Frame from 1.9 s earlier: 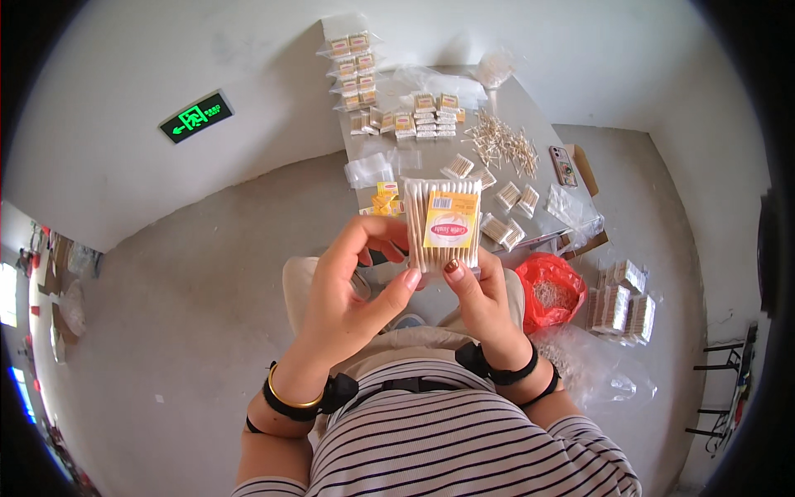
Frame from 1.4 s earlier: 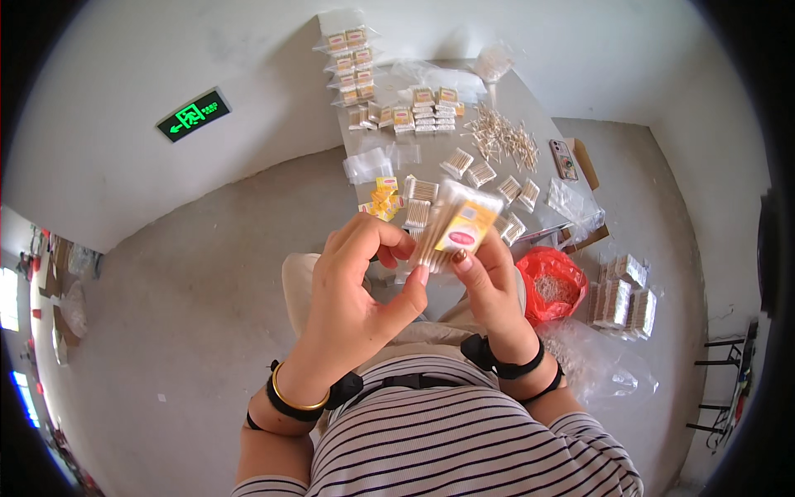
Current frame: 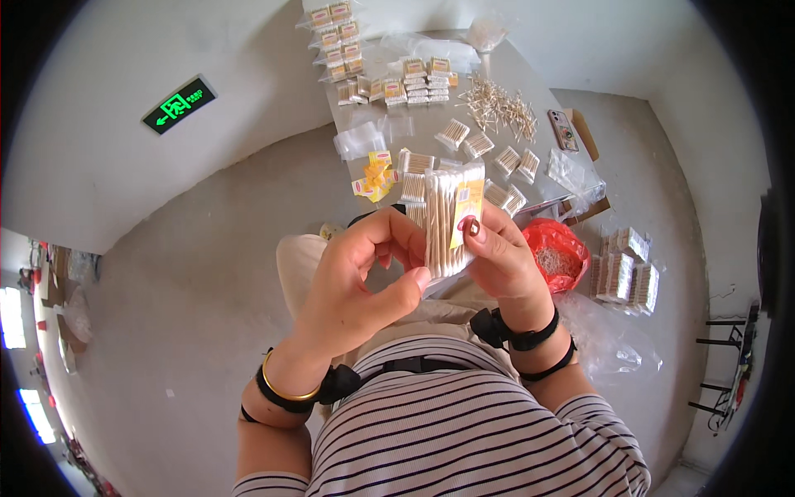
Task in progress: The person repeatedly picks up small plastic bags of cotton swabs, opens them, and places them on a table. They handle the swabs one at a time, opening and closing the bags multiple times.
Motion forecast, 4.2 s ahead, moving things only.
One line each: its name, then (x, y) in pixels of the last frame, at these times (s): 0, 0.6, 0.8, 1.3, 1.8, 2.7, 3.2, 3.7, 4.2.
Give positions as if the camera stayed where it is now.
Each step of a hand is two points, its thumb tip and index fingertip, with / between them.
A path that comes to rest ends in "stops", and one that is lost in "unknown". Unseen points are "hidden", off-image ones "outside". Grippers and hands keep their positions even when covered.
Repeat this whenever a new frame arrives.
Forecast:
clear bag of cotton swabs with yellow label: (452, 224) (434, 228) (432, 226) (433, 215) (440, 215) (431, 211) (437, 216) (418, 214) (418, 212)
left hand: (425, 279)/(423, 255) (416, 280)/(412, 260) (412, 276)/(408, 257) (420, 269)/(406, 244) (411, 260)/(405, 238) (422, 259)/(403, 225) (418, 264)/(407, 231) (416, 243)/(399, 215) (408, 248)/(397, 214)
right hand: (475, 229)/(429, 202) (455, 228)/(414, 204) (454, 227)/(411, 206) (443, 228)/(421, 205) (442, 230)/(435, 211) (443, 220)/(418, 196) (449, 228)/(424, 197) (416, 236)/(434, 226) (424, 222)/(424, 214)

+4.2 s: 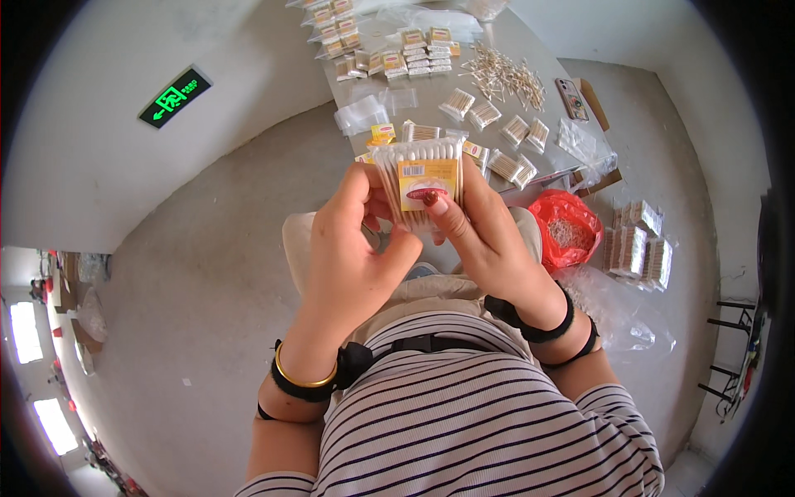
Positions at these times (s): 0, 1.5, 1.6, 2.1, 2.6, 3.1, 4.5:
clear bag of cotton swabs with yellow label: (420, 185) (431, 194) (429, 194) (428, 196) (416, 182) (390, 200) (405, 287)
left hand: (411, 225)/(397, 189) (402, 232)/(396, 221) (400, 234)/(396, 223) (415, 232)/(391, 204) (418, 233)/(385, 201) (386, 228)/(357, 162) (419, 287)/(413, 266)
right hand: (427, 197)/(427, 188) (428, 232)/(422, 165) (425, 232)/(419, 166) (428, 237)/(418, 161) (429, 230)/(437, 156) (442, 206)/(446, 112) (464, 287)/(459, 255)

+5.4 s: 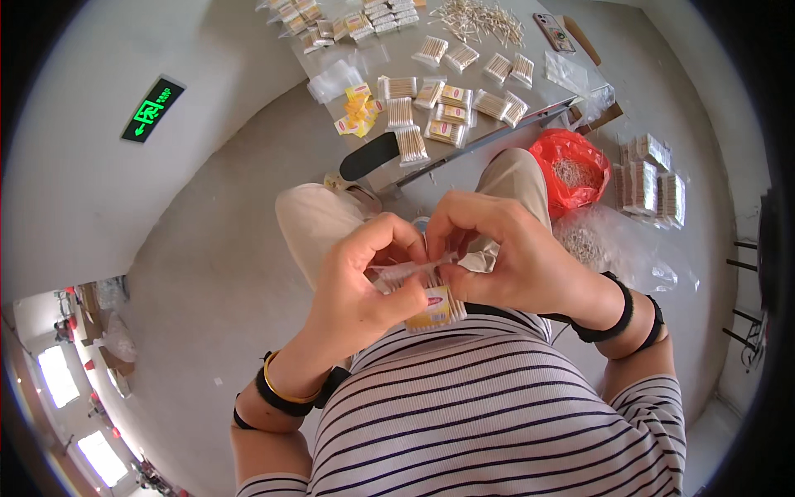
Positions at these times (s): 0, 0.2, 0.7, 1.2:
clear bag of cotton swabs with yellow label: (425, 294) (428, 314) (432, 312) (429, 293)
left hand: (420, 283)/(414, 261) (423, 302)/(422, 283) (425, 296)/(423, 285) (437, 301)/(416, 233)
right hand: (443, 273)/(440, 252) (447, 294)/(439, 277) (456, 284)/(444, 277) (447, 265)/(444, 256)

